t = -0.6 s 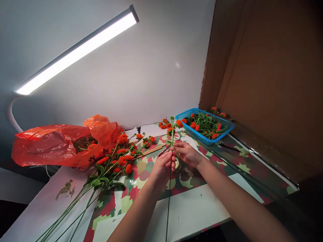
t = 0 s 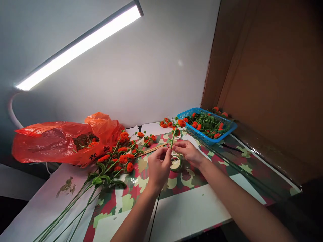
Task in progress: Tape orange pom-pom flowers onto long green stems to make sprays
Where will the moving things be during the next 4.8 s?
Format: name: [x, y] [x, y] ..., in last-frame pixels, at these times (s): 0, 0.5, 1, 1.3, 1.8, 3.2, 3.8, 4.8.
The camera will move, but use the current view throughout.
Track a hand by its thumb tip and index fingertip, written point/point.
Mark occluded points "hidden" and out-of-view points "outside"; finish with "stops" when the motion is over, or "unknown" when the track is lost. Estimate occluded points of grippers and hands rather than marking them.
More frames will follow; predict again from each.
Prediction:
long green stem with orange flowers: [170, 149] [174, 148] [173, 149] [174, 148] [173, 148] [182, 140] [178, 144] [176, 146]
orange pom-pom flower sprig: hidden hidden hidden hidden hidden [169, 117] [176, 134] [173, 136]
left hand: [173, 150]/[174, 155] [176, 150]/[176, 156] [175, 150]/[175, 155] [175, 150]/[175, 155] [176, 150]/[175, 153] [169, 124]/[171, 128] [179, 146]/[176, 143] [179, 151]/[178, 148]
right hand: [172, 147]/[170, 148] [174, 148]/[173, 149] [174, 147]/[173, 148] [174, 148]/[175, 151] [174, 146]/[172, 148] [182, 137]/[181, 140] [177, 142]/[179, 144] [175, 144]/[176, 146]

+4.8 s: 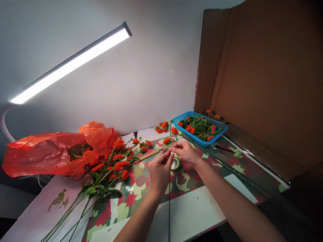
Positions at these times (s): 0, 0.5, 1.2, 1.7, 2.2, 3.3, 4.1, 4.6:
orange pom-pom flower sprig: [167, 141] [166, 141] [169, 140] [168, 139] [173, 139] [169, 139] [174, 138] [172, 137]
left hand: [174, 156]/[173, 153] [171, 156]/[171, 158] [170, 156]/[171, 155] [169, 152]/[169, 159] [171, 152]/[171, 155] [167, 153]/[169, 157] [168, 153]/[170, 160] [172, 156]/[170, 159]

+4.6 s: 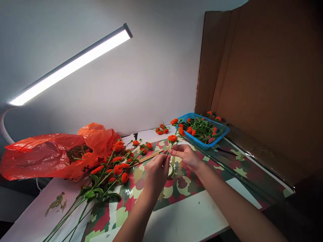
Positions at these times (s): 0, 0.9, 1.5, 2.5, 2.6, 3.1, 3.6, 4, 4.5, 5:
long green stem with orange flowers: [169, 153] [169, 158] [168, 159] [170, 160] [170, 161] [170, 162] [166, 165] [166, 168] stops
roll of green floral tape: [170, 171] [167, 175] [166, 175] hidden hidden [171, 177] [169, 174] stops
orange pom-pom flower sprig: [173, 139] [162, 146] [161, 148] [162, 145] [163, 144] [170, 142] [164, 148] [166, 153] [165, 151] [167, 153]
left hand: [172, 159]/[171, 162] [161, 152]/[165, 146] [161, 154]/[164, 149] [175, 170]/[173, 172] [176, 169]/[174, 173] [173, 170]/[176, 172] [163, 155]/[162, 148] [162, 158]/[169, 152] [162, 161]/[163, 158] [163, 160]/[165, 159]
right hand: [169, 151]/[171, 151] [166, 157]/[168, 160] [167, 158]/[164, 159] [168, 155]/[168, 156] [168, 155]/[169, 157] [169, 158]/[169, 159] [164, 164]/[166, 166] [162, 170]/[164, 169] stops

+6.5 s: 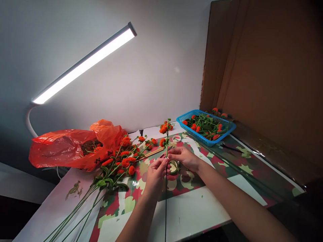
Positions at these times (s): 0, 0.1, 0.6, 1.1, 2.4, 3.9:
long green stem with orange flowers: [167, 157] [168, 158] [169, 158] [168, 156] [193, 145] [171, 150]
roll of green floral tape: [173, 167] [172, 168] [173, 168] [174, 167] [189, 157] [179, 161]
orange pom-pom flower sprig: [163, 143] [165, 142] [175, 141] [174, 140] [202, 133] [179, 133]
left hand: [168, 160]/[169, 162] [168, 161]/[169, 162] [172, 160]/[172, 164] [170, 159]/[170, 162] [210, 134]/[207, 133] [172, 148]/[171, 144]
right hand: [168, 156]/[166, 155] [169, 158]/[165, 155] [168, 156]/[169, 158] [167, 153]/[169, 155] [193, 144]/[192, 148] [172, 144]/[172, 148]

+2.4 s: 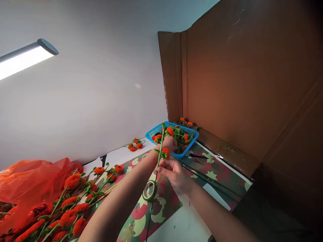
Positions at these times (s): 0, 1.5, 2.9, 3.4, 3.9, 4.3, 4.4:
long green stem with orange flowers: [157, 169] [134, 181] [130, 183] stops
roll of green floral tape: [149, 191] [139, 199] [139, 199] [139, 199] [139, 199] [136, 203] [139, 200]
orange pom-pom flower sprig: [166, 153] [142, 158] [139, 160] [143, 160] [139, 162] [142, 161] [144, 162]
left hand: [179, 147]/[176, 147] [134, 180]/[135, 173] [133, 183]/[133, 177] [133, 182]/[135, 178] [131, 185]/[133, 184] [132, 182]/[135, 183] [132, 182]/[134, 183]
right hand: [157, 170]/[158, 172] [135, 173]/[136, 177] [131, 176]/[129, 178] [132, 177]/[134, 175] [130, 182]/[130, 182] [131, 179]/[133, 180] [132, 178]/[134, 179]

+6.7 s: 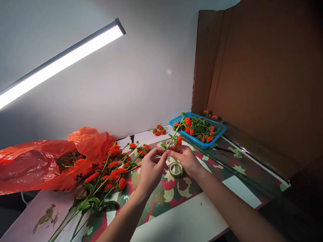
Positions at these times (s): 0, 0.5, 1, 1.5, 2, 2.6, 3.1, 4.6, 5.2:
long green stem with orange flowers: [165, 155] [164, 162] [163, 163] [165, 162] [166, 164] [163, 164] [165, 165] [170, 167] [167, 166]
orange pom-pom flower sprig: [179, 141] [171, 146] [166, 148] [166, 147] [160, 147] [165, 147] [171, 148] [173, 146] [171, 148]
small green leaf sprig: [164, 146] [163, 155] hidden hidden hidden hidden hidden hidden hidden
small green leaf piece: hidden hidden hidden hidden hidden hidden hidden [159, 178] [163, 159]
left hand: [170, 153]/[168, 156] [167, 160]/[160, 158] [166, 162]/[160, 166] [167, 162]/[163, 166] [168, 165]/[171, 169] [166, 166]/[169, 170] [168, 167]/[173, 173] [159, 176]/[160, 177] [163, 162]/[163, 162]
right hand: [167, 151]/[168, 150] [164, 157]/[165, 157] [163, 158]/[164, 159] [163, 159]/[167, 166] [164, 162]/[168, 167] [165, 161]/[164, 163] [166, 157]/[167, 161] [170, 161]/[171, 159] [166, 162]/[168, 160]

